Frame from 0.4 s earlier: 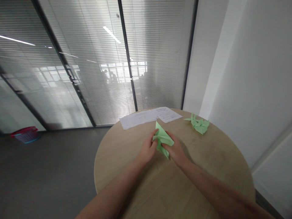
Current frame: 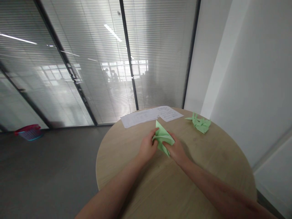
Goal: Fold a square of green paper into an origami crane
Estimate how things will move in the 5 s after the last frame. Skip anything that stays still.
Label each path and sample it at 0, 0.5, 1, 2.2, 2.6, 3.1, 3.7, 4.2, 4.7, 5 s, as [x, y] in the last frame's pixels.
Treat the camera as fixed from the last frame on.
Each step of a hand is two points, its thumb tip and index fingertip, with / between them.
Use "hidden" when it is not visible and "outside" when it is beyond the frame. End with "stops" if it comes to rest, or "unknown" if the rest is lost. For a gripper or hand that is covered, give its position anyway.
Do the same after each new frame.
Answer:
green origami paper: [163, 137] [159, 142] [157, 146] [158, 148] [158, 147] [159, 147] [153, 147] [155, 146] [160, 141] [161, 141]
left hand: [156, 141]/[159, 130] [155, 133]/[156, 132] [149, 130]/[152, 134] [157, 140]/[152, 124] [159, 142]/[158, 134] [161, 143]/[159, 138] [154, 133]/[154, 137] [148, 131]/[150, 127] [157, 134]/[156, 130] [157, 135]/[155, 131]
right hand: [164, 142]/[164, 132] [161, 147]/[160, 134] [157, 148]/[156, 137] [162, 139]/[160, 135] [163, 139]/[159, 136] [162, 140]/[159, 140] [156, 145]/[153, 140] [158, 145]/[156, 135] [163, 140]/[164, 130] [163, 140]/[165, 130]

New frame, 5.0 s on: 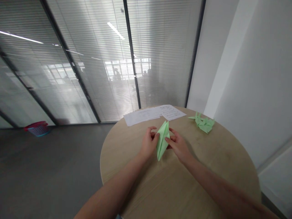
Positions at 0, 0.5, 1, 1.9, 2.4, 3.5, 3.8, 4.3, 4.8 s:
green origami paper: [163, 139] [165, 138] [164, 139] [162, 149] [162, 148] [161, 146] [161, 145] [161, 147] [161, 149]
left hand: [159, 134]/[157, 129] [162, 138]/[162, 138] [161, 137]/[156, 136] [157, 140]/[160, 137] [156, 137]/[155, 136] [157, 130]/[159, 135] [149, 125]/[150, 123] [159, 131]/[160, 137] [159, 132]/[161, 137]
right hand: [165, 138]/[167, 129] [166, 136]/[166, 137] [163, 140]/[164, 138] [162, 150]/[162, 145] [162, 149]/[162, 145] [161, 148]/[161, 142] [161, 147]/[161, 142] [159, 149]/[159, 145] [160, 146]/[160, 149]

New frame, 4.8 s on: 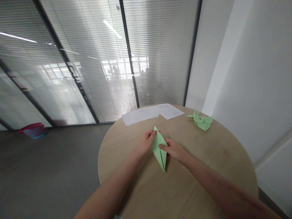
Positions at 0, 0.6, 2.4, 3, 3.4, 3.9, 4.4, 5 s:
green origami paper: [160, 148] [164, 136] hidden [164, 138] [164, 139] [163, 139] [163, 140] [165, 138]
left hand: [157, 131]/[159, 136] [161, 135]/[158, 142] [161, 146]/[160, 147] [158, 135]/[157, 135] [157, 133]/[157, 133] [159, 137]/[157, 135] [160, 135]/[155, 139] [159, 133]/[158, 138]
right hand: [158, 146]/[159, 148] [162, 138]/[162, 138] unknown

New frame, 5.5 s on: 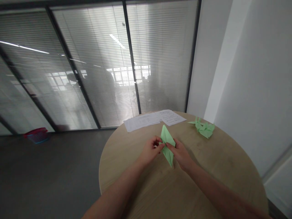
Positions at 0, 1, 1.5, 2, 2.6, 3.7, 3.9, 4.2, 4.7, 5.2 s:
green origami paper: [168, 145] [165, 145] [165, 148] [165, 147] [163, 145] stops
left hand: [165, 144]/[162, 144] [161, 140]/[159, 139] [162, 142]/[159, 143] [164, 143]/[164, 145] [164, 144]/[164, 147] [164, 143]/[163, 148] [164, 142]/[163, 147] [166, 143]/[165, 147] [163, 142]/[162, 146] [163, 143]/[162, 147]
right hand: [166, 143]/[165, 142] [165, 147]/[164, 143] [165, 150]/[163, 143] [165, 149]/[164, 142] [165, 146]/[167, 141] [167, 145]/[168, 145] [167, 145]/[165, 144] [167, 144]/[166, 144] [163, 147]/[162, 147] [161, 154]/[161, 153]

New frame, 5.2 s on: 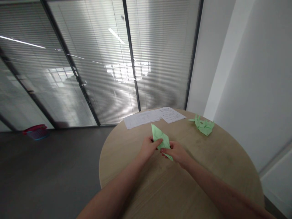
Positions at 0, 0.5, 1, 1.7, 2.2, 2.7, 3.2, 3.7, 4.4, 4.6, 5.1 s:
green origami paper: [161, 141] [160, 140] [163, 140] [161, 133] [161, 139] [161, 139] [162, 139] [162, 141] [165, 139] [164, 142] [163, 145]
left hand: [162, 140]/[162, 144] [161, 139]/[161, 141] [161, 139]/[154, 139] [162, 136]/[165, 139] [162, 137]/[163, 142] [164, 138]/[164, 144] [167, 139]/[166, 144] [166, 140]/[165, 146] [164, 139]/[165, 145] [165, 142]/[165, 148] [165, 143]/[163, 152]
right hand: [161, 150]/[161, 150] [163, 143]/[161, 142] [162, 144]/[162, 143] [164, 145]/[161, 140] [167, 139]/[169, 138] [166, 141]/[166, 142] [166, 142]/[168, 140] [165, 141]/[164, 142] [167, 139]/[166, 141] [165, 140]/[164, 142] [164, 143]/[162, 147]

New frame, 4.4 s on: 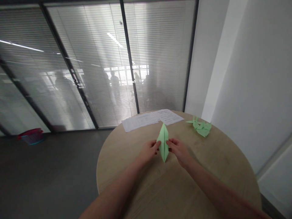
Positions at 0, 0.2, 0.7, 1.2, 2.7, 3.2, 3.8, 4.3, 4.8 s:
green origami paper: [163, 142] [162, 145] [162, 147] [164, 143] [162, 147] stops
left hand: [163, 142]/[163, 148] [164, 144]/[164, 151] [164, 146]/[162, 154] [158, 139]/[160, 143] [162, 143]/[158, 139] [162, 144]/[159, 148] [163, 145]/[159, 149] [161, 143]/[161, 146] [161, 142]/[161, 146]
right hand: [165, 141]/[165, 144] [163, 143]/[163, 145] [162, 146]/[160, 150] [165, 141]/[162, 144] [160, 146]/[158, 149] [161, 145]/[160, 149] stops

